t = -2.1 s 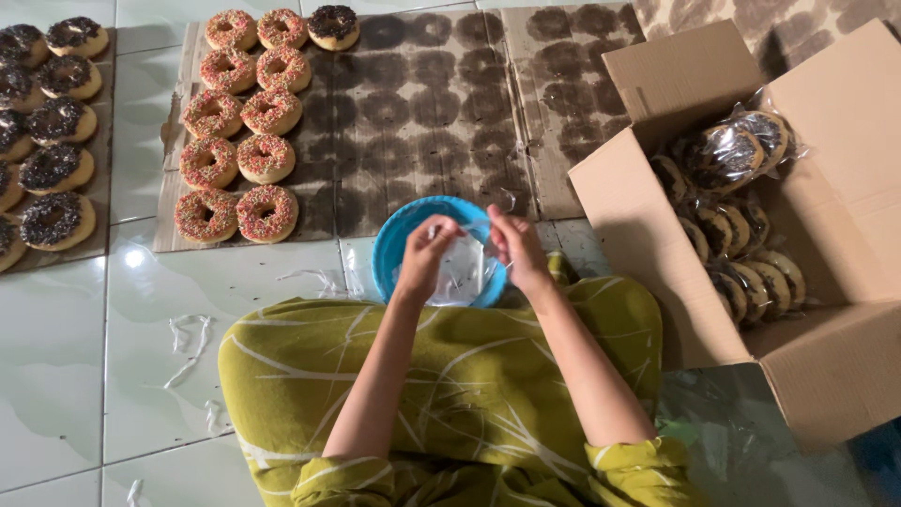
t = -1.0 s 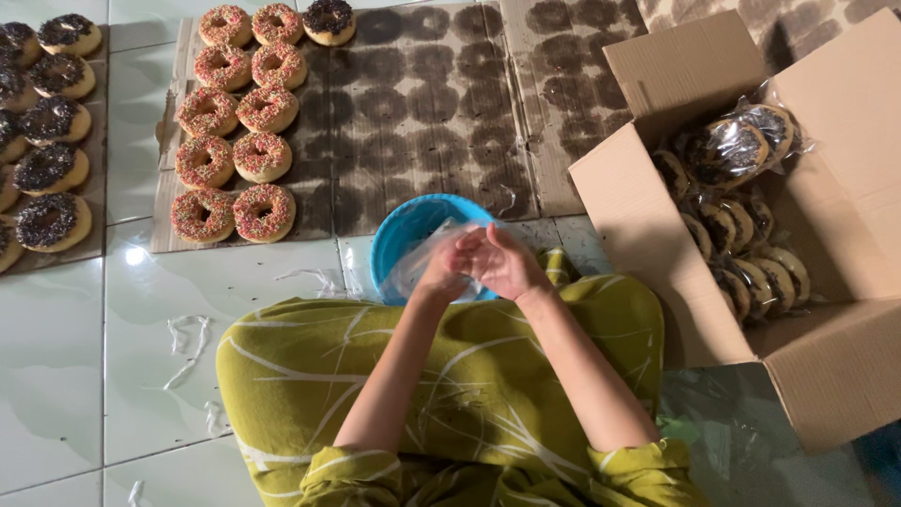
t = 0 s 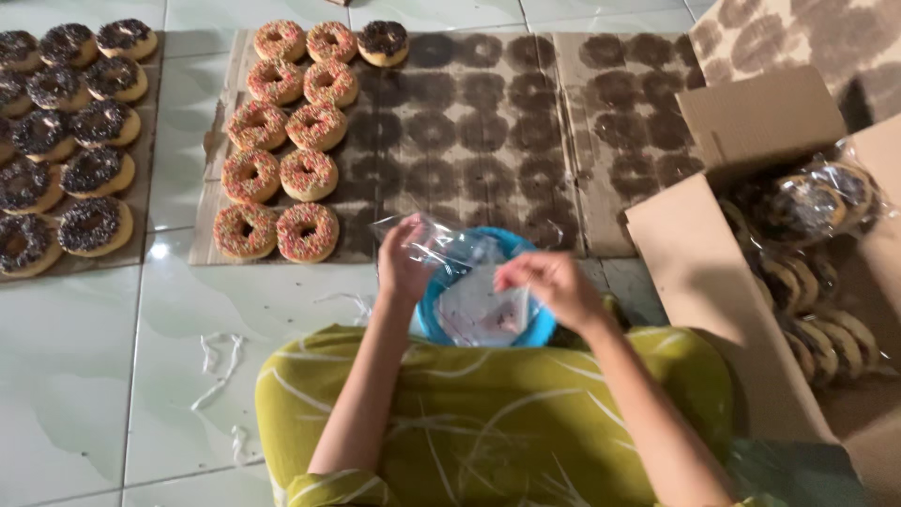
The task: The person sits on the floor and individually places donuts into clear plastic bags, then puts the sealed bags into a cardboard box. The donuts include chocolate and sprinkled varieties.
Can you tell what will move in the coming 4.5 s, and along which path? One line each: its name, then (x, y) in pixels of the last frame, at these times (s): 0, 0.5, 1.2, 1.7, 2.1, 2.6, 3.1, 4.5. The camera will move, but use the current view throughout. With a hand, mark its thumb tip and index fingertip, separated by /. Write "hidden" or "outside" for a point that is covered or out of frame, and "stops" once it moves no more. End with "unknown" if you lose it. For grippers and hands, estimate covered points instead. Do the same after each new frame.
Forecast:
chocolate donut: (383, 42) (383, 42) (382, 24) (450, 157) (468, 176) (488, 199) stops
rainbow sprinkled donut: (331, 44) (331, 44) (331, 44) (331, 44) (331, 44) (331, 44) (334, 34) (459, 102)
rainbow sprinkled donut: (331, 85) (331, 85) (331, 85) (331, 85) (337, 82) (443, 129) (484, 154) (484, 154)
rainbow sprinkled donut: (317, 127) (317, 127) (317, 127) (317, 127) (328, 134) (425, 176) (428, 210) (428, 210)
rainbow sprinkled donut: (276, 82) (276, 82) (276, 82) (276, 82) (276, 82) (276, 82) (276, 82) (308, 83)
rainbow sprinkled donut: (258, 127) (258, 127) (258, 127) (258, 127) (258, 127) (258, 127) (258, 127) (275, 132)
clear plastic bag: (436, 244) (418, 233) (434, 215) (435, 216) (417, 212) (395, 216) stops
left hand: (404, 226)/(416, 219) (368, 219)/(383, 212) (387, 203)/(400, 195) (388, 204)/(401, 198) (378, 211)/(389, 203) (349, 215)/(377, 200) (353, 224)/(377, 208) (359, 226)/(379, 215)
right hand: (513, 273)/(501, 280) (420, 180)/(424, 150) (379, 56)/(380, 11) (433, 139)/(437, 119) (326, 131)/(314, 68) (438, 175)/(418, 112) (318, 73)/(313, 32) (284, 129)/(264, 56)

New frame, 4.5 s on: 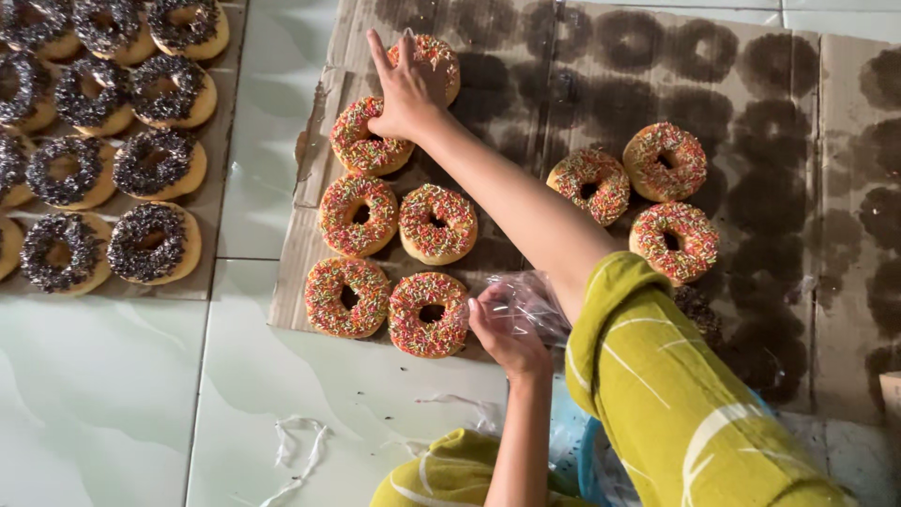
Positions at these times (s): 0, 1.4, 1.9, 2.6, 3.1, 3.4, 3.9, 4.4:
rainbow sprinkled donut: (664, 162) (664, 162) (645, 157) (611, 264) (614, 267) (616, 268) (661, 437) (640, 474)
rainbow sprinkled donut: (424, 70) (497, 219) stops
rainbow sprinkled donut: (370, 137) (477, 286) stops
clear plastic bag: (527, 308) (519, 316) (517, 316) (519, 376) (507, 378) (507, 356) (565, 407) outside
left hand: (468, 306)/(496, 292) (442, 311)/(476, 273) (440, 308)/(478, 272) (441, 374)/(481, 330) (435, 373)/(474, 337) (431, 369)/(467, 338) (504, 418)/(513, 351) (605, 463)/(589, 404)
right hand: (379, 127)/(371, 25) (687, 205)/(722, 175) (622, 172)/(704, 99) (708, 284)/(758, 252) (636, 311)/(693, 254) (601, 303)/(675, 235) outside/(766, 402) outside

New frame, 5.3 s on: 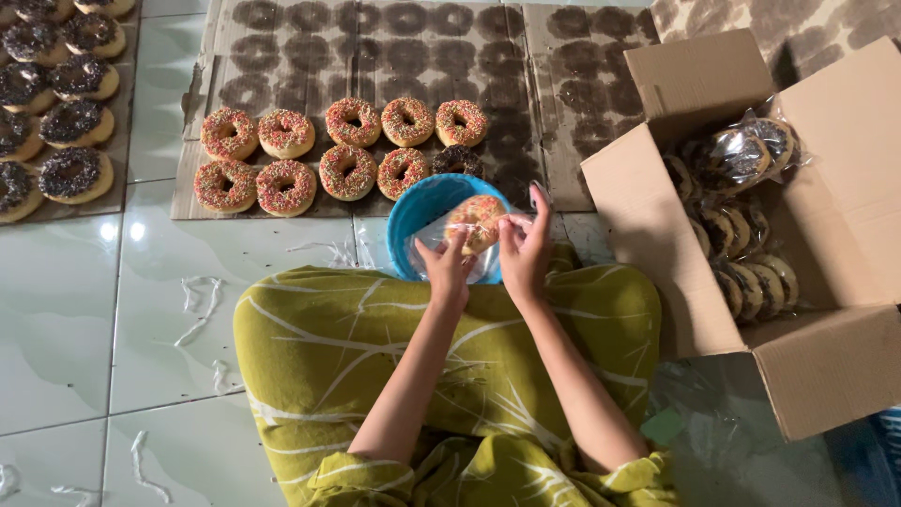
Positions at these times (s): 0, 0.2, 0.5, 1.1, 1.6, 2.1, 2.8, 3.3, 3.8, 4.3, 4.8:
rainbow sprinkled donut: (476, 224) (477, 218) (451, 224) (439, 218) (435, 215) (445, 213) (435, 209) (448, 216) (407, 215) (442, 223) (489, 257)
clear plastic bag: (469, 230) (471, 224) (450, 228) (439, 221) (437, 218) (447, 218) (438, 215) (451, 221) (407, 214) (444, 225) (487, 243)
left hand: (460, 232)/(420, 235) (429, 221)/(439, 231) (423, 204)/(461, 207) (384, 214)/(431, 197) (384, 210)/(426, 194) (399, 195)/(439, 191) (391, 192)/(433, 186) (411, 196)/(445, 195) (355, 207)/(398, 192) (403, 215)/(443, 202) (441, 225)/(456, 229)
right hand: (505, 223)/(533, 191) (486, 226)/(483, 189) (474, 238)/(455, 207) (538, 192)/(545, 172) (515, 218)/(512, 203) (447, 273)/(447, 266) (446, 268)/(451, 260) (446, 275)/(459, 273) (536, 223)/(537, 231) (466, 241)/(471, 232) (515, 213)/(523, 212)

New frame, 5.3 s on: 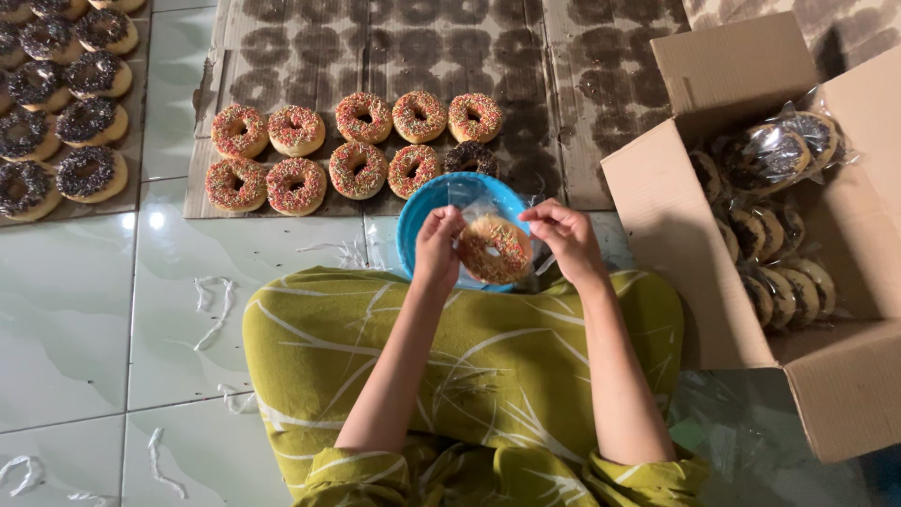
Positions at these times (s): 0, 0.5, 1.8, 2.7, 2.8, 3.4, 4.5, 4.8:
rainbow sprinkled donut: (493, 249) (488, 236) (464, 222) (742, 131) (724, 125) (732, 155) stops
clear plastic bag: (493, 239) (488, 232) (466, 218) (751, 124) (730, 120) (733, 152) stops
clear plastic bag: hidden hidden hidden hidden hidden (477, 248) (479, 243) (465, 234)
left hand: (452, 212)/(454, 213) (447, 202)/(446, 204) (405, 203)/(434, 201) (466, 242)/(457, 238) (471, 250)/(459, 231) (461, 255)/(453, 242) (468, 231)/(464, 216) (443, 226)/(438, 213)
right hand: (533, 227)/(525, 222) (533, 224)/(522, 205) (552, 210)/(537, 240) (731, 135)/(762, 132) (712, 136)/(741, 130) (558, 191)/(579, 146) (497, 229)/(504, 203) (505, 215)/(503, 215)

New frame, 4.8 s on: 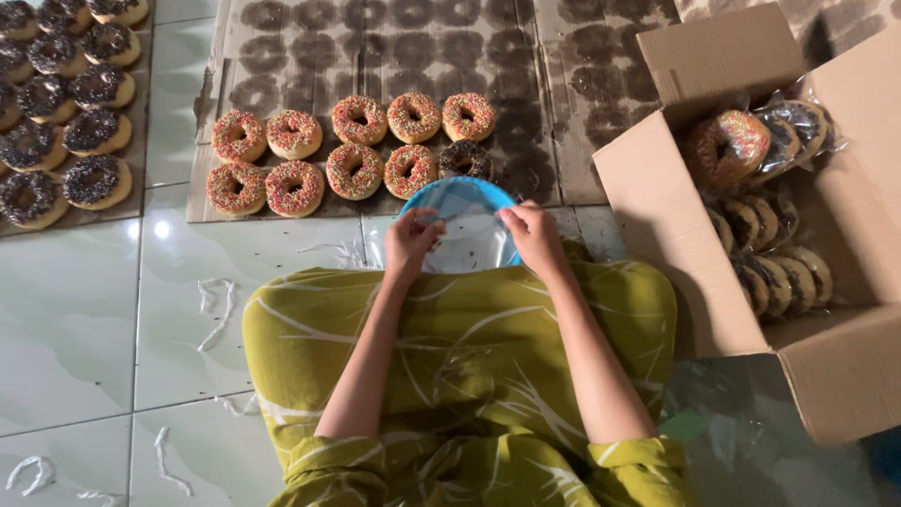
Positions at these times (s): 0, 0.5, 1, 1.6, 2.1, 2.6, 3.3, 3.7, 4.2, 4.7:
chocolate donut: (466, 162) (466, 162) (466, 162) (466, 162) (466, 162) (466, 162) (466, 162) (466, 162) (471, 164) (507, 144)
clear plastic bag: (466, 232) (478, 227) (468, 250) (486, 247) (449, 235) (485, 240) (410, 236) stops
left hand: (444, 225)/(438, 212) (455, 207)/(433, 185) (468, 215)/(464, 207) (470, 208)/(471, 214) (439, 242)/(471, 215) (409, 213)/(445, 201) (355, 196)/(379, 191) (358, 200)/(391, 197) stops
right hand: (504, 213)/(503, 213) (525, 199)/(516, 203) (481, 228)/(473, 224) (505, 218)/(484, 225) (500, 233)/(433, 229) (465, 241)/(454, 201) (464, 338)/(476, 332) (509, 162)/(506, 154) (503, 173)/(497, 166) (524, 156)/(518, 151)

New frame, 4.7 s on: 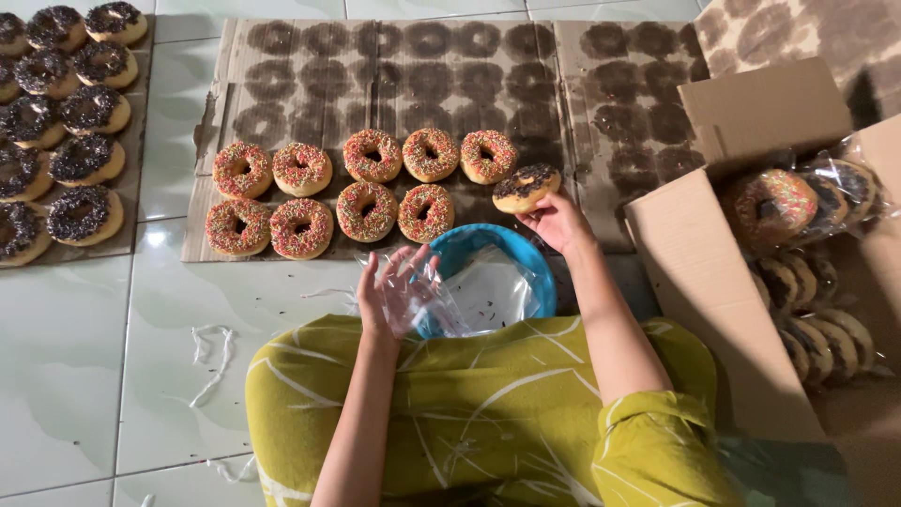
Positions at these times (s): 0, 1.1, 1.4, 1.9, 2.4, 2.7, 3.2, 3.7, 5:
chocolate donut: (527, 189) (542, 302) (511, 302) (491, 283) (477, 274) (493, 278) (483, 289) (491, 299) (528, 330)
clear plastic bag: (422, 296) (488, 262) (484, 262) (489, 273) (480, 272) (491, 271) (485, 286) (491, 294) (519, 301)
left hand: (372, 254)/(407, 249) (417, 262)/(431, 227) (463, 269)/(443, 235) (478, 273)/(475, 249) (480, 278)/(480, 266) (498, 288)/(489, 262) (423, 261)/(472, 249) (443, 256)/(479, 252) (483, 275)/(491, 278)
right hand: (541, 199)/(534, 193) (544, 314)/(545, 275) (505, 325)/(527, 275) (495, 313)/(520, 282) (535, 297)/(526, 281) (540, 284)/(533, 281) (501, 344)/(499, 335) (475, 364)/(479, 363) (556, 281)/(557, 282)

